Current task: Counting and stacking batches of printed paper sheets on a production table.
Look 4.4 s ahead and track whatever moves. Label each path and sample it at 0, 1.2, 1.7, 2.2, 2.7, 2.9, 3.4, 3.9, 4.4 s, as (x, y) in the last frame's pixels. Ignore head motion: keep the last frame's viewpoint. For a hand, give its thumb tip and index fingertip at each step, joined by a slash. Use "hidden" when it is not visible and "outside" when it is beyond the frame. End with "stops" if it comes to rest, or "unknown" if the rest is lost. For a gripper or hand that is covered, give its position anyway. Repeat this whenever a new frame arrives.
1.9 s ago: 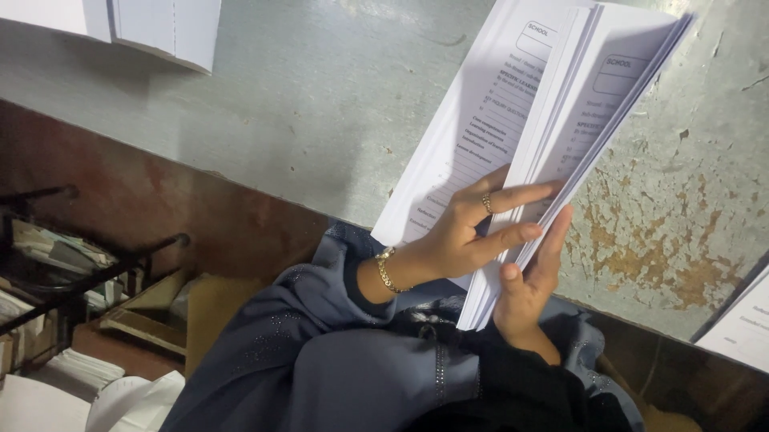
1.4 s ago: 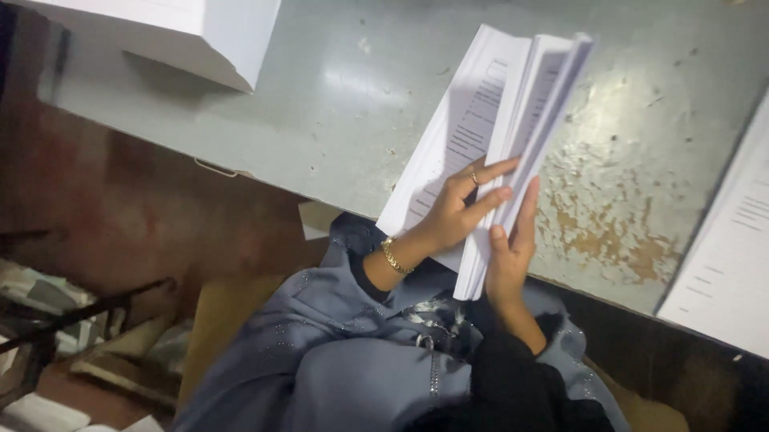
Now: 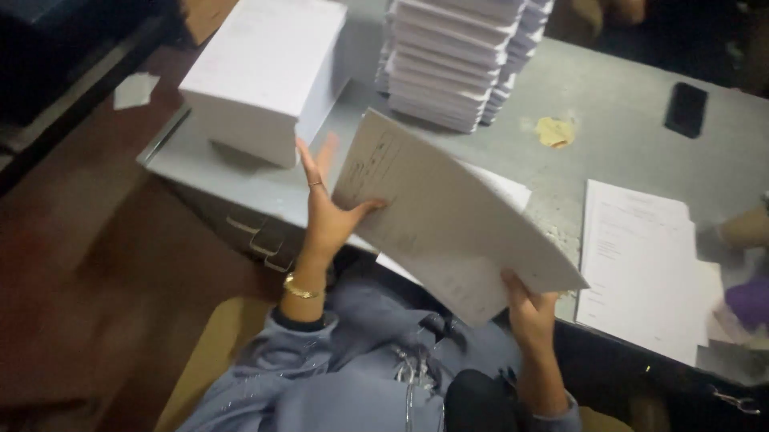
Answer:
batch of printed sheets: (451, 222) (625, 227) (634, 260) (632, 270) (634, 271) (629, 265) (629, 293) (602, 305) (553, 315)
loose pile of printed sheets: (502, 192) (502, 192) (447, 196) (466, 176) (466, 176) (466, 176) (466, 176) (412, 184) (369, 175)
thin stack of printed sheets: (637, 270) (637, 270) (637, 270) (637, 270) (643, 254) (642, 251) (642, 275) (615, 291) (567, 302)
left hand: (385, 200)/(314, 160) (452, 269)/(454, 219) (425, 280)/(446, 237) (624, 237)/(632, 210) (626, 237)/(631, 192) (635, 205)/(631, 171) (588, 234)/(578, 196) (459, 251)/(470, 226) (429, 225)/(457, 270)
right hand: (507, 265)/(513, 249) (619, 276)/(631, 289) (632, 310)/(636, 315) (625, 337)/(612, 341) (618, 330)/(618, 327) (616, 330)/(616, 326) (625, 352)/(632, 354) (611, 356)/(630, 344) (593, 361)/(596, 338)

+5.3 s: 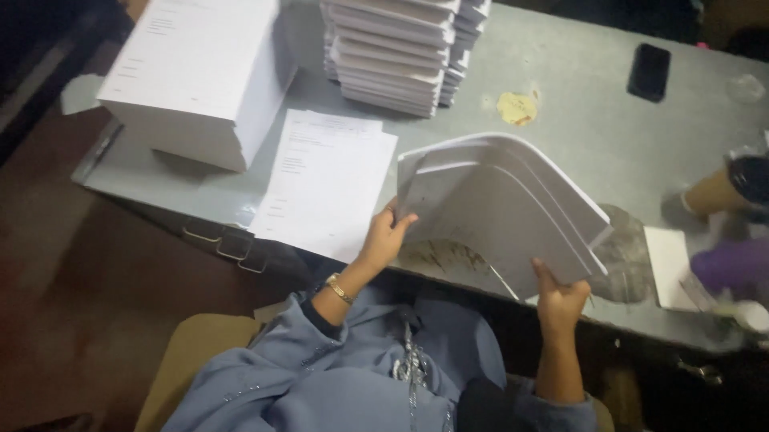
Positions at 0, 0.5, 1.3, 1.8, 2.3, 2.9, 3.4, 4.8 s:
batch of printed sheets: (499, 214) (504, 230) (502, 223) (482, 240) (444, 270) (440, 277) (444, 280) (509, 234)
thin stack of printed sheets: (502, 206) (503, 226) (501, 221) (482, 240) (444, 269) (439, 276) (443, 279) (509, 233)
left hand: (421, 210)/(404, 195) (438, 228)/(434, 181) (437, 219)/(425, 203) (406, 193)/(422, 213) (411, 266)/(418, 250) (392, 259)/(401, 257) (401, 267)/(400, 263) (430, 231)/(422, 218)
right hand: (533, 262)/(545, 252) (536, 272)/(580, 229) (532, 255)/(562, 245) (531, 272)/(534, 262) (507, 326)/(487, 316) (479, 312)/(475, 307) (488, 314)/(484, 313) (533, 298)/(551, 284)

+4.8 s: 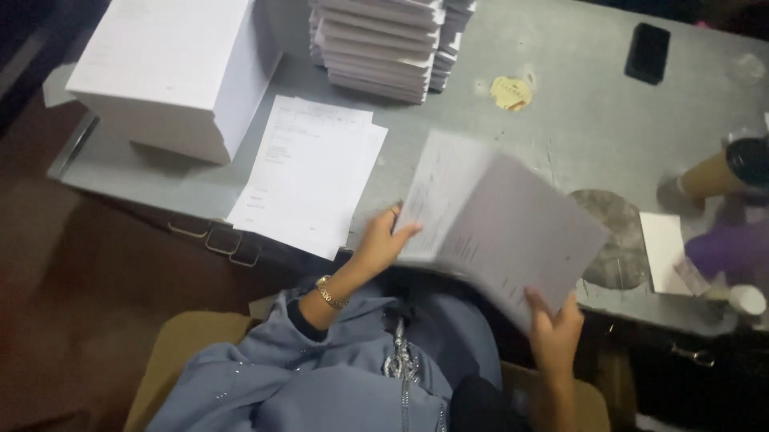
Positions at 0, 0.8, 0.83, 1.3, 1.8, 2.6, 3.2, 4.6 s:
batch of printed sheets: (502, 226) (484, 212) (486, 215) (494, 212) (482, 215) (491, 214) (491, 214) (486, 207)
thin stack of printed sheets: (502, 226) (484, 212) (486, 215) (494, 212) (482, 215) (491, 214) (491, 214) (486, 207)
left hand: (422, 225)/(414, 211) (431, 196)/(417, 190) (432, 196)/(417, 190) (423, 209)/(409, 204) (432, 208)/(411, 203) (435, 204)/(406, 209) (428, 204)/(404, 204) (418, 205)/(402, 196)
right hand: (528, 291)/(546, 276) (511, 241)/(537, 231) (513, 241)/(541, 230) (524, 250)/(555, 235) (471, 227)/(501, 187) (499, 223)/(534, 178) (546, 255)/(576, 230) (533, 244)/(575, 212)

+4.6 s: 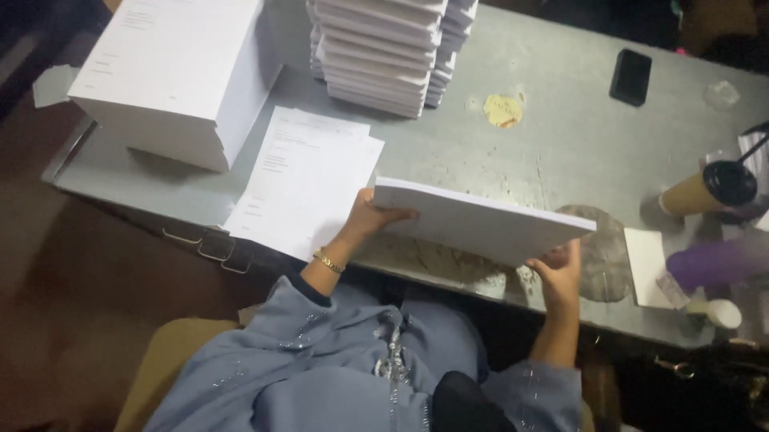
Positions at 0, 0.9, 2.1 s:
batch of printed sheets: (481, 224) (477, 215) outside
thin stack of printed sheets: (481, 224) (477, 215) outside
left hand: (414, 221)/(400, 212) (402, 225)/(396, 214) outside
right hand: (526, 261)/(565, 231) (506, 262)/(514, 253) outside

